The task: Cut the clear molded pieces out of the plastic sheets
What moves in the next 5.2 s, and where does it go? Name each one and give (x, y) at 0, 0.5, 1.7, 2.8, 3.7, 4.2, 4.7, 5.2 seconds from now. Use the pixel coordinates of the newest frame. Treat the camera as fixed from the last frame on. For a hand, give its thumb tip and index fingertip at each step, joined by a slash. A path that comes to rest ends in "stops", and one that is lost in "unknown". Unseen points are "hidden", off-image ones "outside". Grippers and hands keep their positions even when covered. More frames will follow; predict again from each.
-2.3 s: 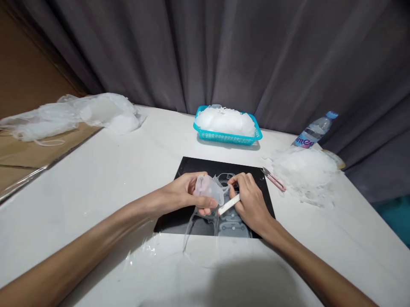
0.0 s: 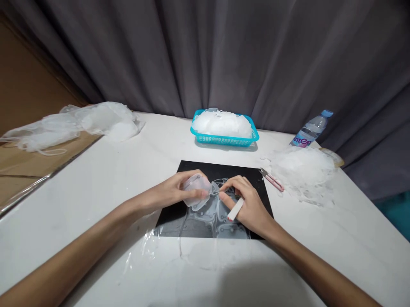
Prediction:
white craft knife: (236, 210) (231, 217) (241, 223) (235, 234) (238, 224) (238, 228) (242, 234) (242, 237)
clear molded plastic piece: (197, 191) (203, 194) (208, 197) (214, 199) (219, 194) (221, 196) (222, 203) (221, 211)
left hand: (210, 192)/(208, 189) (215, 193)/(211, 191) (216, 187)/(213, 188) (219, 201)/(221, 198) (214, 196)/(216, 198) (212, 201)/(220, 196) (212, 207)/(220, 202) (216, 206)/(216, 198)
right hand: (222, 193)/(221, 193) (219, 196)/(214, 193) (223, 197)/(222, 196) (227, 200)/(222, 196) (228, 196)/(221, 192) (229, 197)/(224, 193) (231, 199)/(226, 198) (228, 203)/(226, 203)

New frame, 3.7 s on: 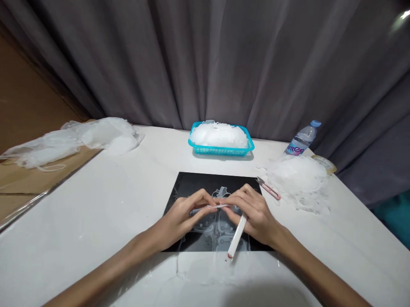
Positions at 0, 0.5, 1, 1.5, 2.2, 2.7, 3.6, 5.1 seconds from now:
white craft knife: (237, 236) (237, 240) (241, 247) (241, 249) (238, 247) (232, 246) (256, 236) (256, 216)
clear molded plastic piece: (218, 206) (219, 208) (221, 214) (220, 224) (219, 221) (219, 227) (224, 222) (218, 203)
left hand: (213, 208)/(215, 210) (211, 213)/(219, 208) (211, 220)/(219, 214) (215, 219)/(215, 210) (218, 213)/(213, 202) (220, 215)/(211, 212) (216, 214)/(219, 202) (208, 195)/(210, 191)
right hand: (226, 207)/(219, 204) (227, 208)/(223, 205) (229, 211)/(225, 210) (227, 215)/(225, 215) (227, 210)/(224, 209) (226, 208)/(222, 214) (238, 201)/(230, 206) (237, 191)/(229, 196)

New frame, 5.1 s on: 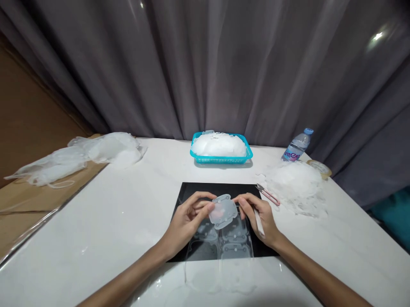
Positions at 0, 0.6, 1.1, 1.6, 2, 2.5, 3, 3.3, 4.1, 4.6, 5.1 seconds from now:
white craft knife: (259, 223) (258, 174) (253, 150) (262, 173) (261, 224) (260, 226) (261, 240) (261, 236) (260, 242) (265, 245) (280, 210)
clear molded plastic sheet: (219, 240) (219, 240) (219, 240) (219, 240) (219, 240) (219, 240) (219, 240) (219, 240) (219, 240) (219, 240) (223, 222)
clear molded plastic piece: (223, 211) (249, 163) (255, 142) hidden hidden hidden hidden hidden hidden hidden hidden
clear molded plastic piece: hidden (230, 209) (230, 209) (230, 209) (230, 209) (230, 209) (230, 209) (230, 209) (230, 209) (231, 207) (239, 195)
left hand: (214, 205)/(215, 200) (226, 243)/(231, 215) (222, 229)/(225, 204) (224, 223)/(225, 198) (231, 236)/(234, 209) (232, 233)/(235, 208) (233, 233)/(235, 209) (233, 232)/(235, 209) (233, 233)/(234, 209) (232, 232)/(228, 196) (230, 217)/(225, 185)
right hand: (240, 199)/(233, 204) (254, 162)/(252, 166) (256, 144)/(253, 144) (253, 159)/(244, 165) (241, 222)/(237, 222) (241, 227)/(236, 227) (240, 232)/(233, 231) (241, 231)/(234, 230) (239, 232)/(234, 227) (241, 218)/(231, 211) (252, 197)/(244, 196)

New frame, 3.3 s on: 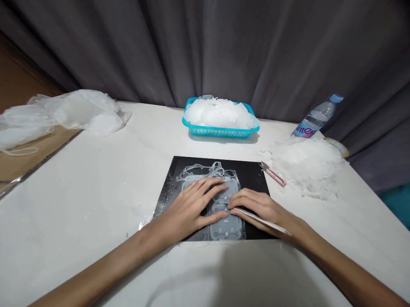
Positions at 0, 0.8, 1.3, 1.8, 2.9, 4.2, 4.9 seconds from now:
white craft knife: (260, 221) (258, 226) (263, 231) (287, 194) (252, 216) (237, 242) (236, 239)
clear molded plastic sheet: (213, 205) (213, 205) (213, 205) (214, 207) (210, 217) (224, 191) (223, 192)
clear molded plastic piece: (226, 189) (226, 189) (227, 187) (237, 174) (211, 194) (201, 194) hidden
left hand: (227, 214)/(230, 189) (226, 215)/(229, 189) (226, 213)/(224, 174) (224, 198)/(219, 162) (226, 198)/(221, 193) (207, 181)/(215, 187) (223, 120)/(212, 97)
right hand: (236, 214)/(228, 213) (234, 214)/(228, 209) (237, 199)/(226, 191) (253, 177)/(243, 175) (230, 196)/(228, 189) (221, 228)/(219, 208) (219, 221)/(222, 222)

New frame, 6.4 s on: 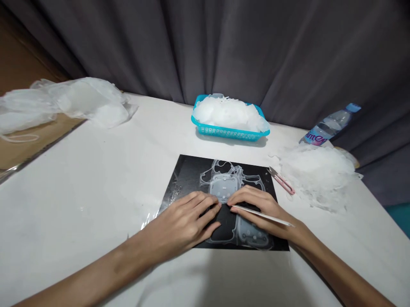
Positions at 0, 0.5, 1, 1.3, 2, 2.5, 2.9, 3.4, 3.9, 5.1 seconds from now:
white craft knife: (261, 215) (261, 220) (263, 228) (260, 230) (260, 241) (260, 243) (287, 188) (288, 206) (272, 231) (261, 239)
clear molded plastic sheet: (234, 205) (234, 205) (234, 205) (234, 205) (232, 204) (229, 203) (234, 196) (233, 205) (234, 209) (235, 218)
clear molded plastic piece: (224, 188) (224, 188) (224, 188) (224, 188) (224, 188) (222, 188) (241, 173) (227, 196) (223, 205) (218, 210)
left hand: (218, 220)/(222, 207) (219, 221)/(226, 206) (219, 220)/(224, 209) (218, 218)/(223, 209) (227, 198)/(225, 207) (220, 200)/(217, 210) (213, 203)/(209, 213) (232, 197)/(236, 195) (233, 198)/(231, 191) (231, 199)/(233, 200)
right hand: (235, 210)/(228, 207) (234, 212)/(226, 209) (237, 212)/(229, 209) (232, 212)/(226, 207) (234, 210)/(228, 208) (233, 210)/(225, 209) (263, 167)/(260, 167) (254, 200)/(251, 200) (251, 198)/(244, 191) (245, 204)/(239, 201)

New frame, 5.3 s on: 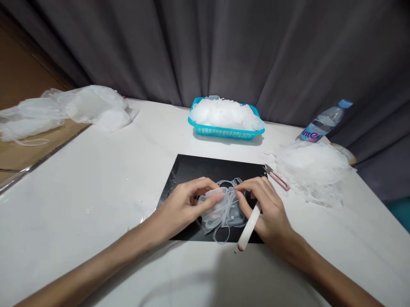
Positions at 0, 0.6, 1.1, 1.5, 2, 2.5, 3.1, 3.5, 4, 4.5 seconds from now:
white craft knife: (249, 227) (231, 258) (241, 257) (245, 257) (279, 189) (236, 258) (249, 221) (260, 229) (250, 233) (242, 240)
clear molded plastic sheet: (228, 211) (236, 191) (230, 192) (232, 196) (238, 191) (232, 198) (232, 193) (233, 197) (232, 201) (230, 196)
clear molded plastic piece: (213, 205) (217, 196) (215, 203) (215, 205) (215, 208) (211, 202) (208, 210) (201, 205) (206, 214) (208, 218)
left hand: (225, 195)/(224, 200) (224, 200)/(222, 192) (221, 213)/(212, 191) (222, 216)/(215, 194) (213, 217)/(212, 199) (221, 197)/(215, 206) (222, 218)/(214, 210) (216, 206)/(216, 210) (221, 211)/(220, 221) (225, 217)/(221, 214)
right hand: (240, 193)/(234, 192) (220, 219)/(215, 214) (228, 216)/(226, 218) (233, 218)/(229, 224) (262, 174)/(262, 180) (221, 227)/(226, 214) (245, 195)/(244, 202) (249, 205)/(247, 209) (228, 211)/(220, 194) (225, 224)/(224, 212)

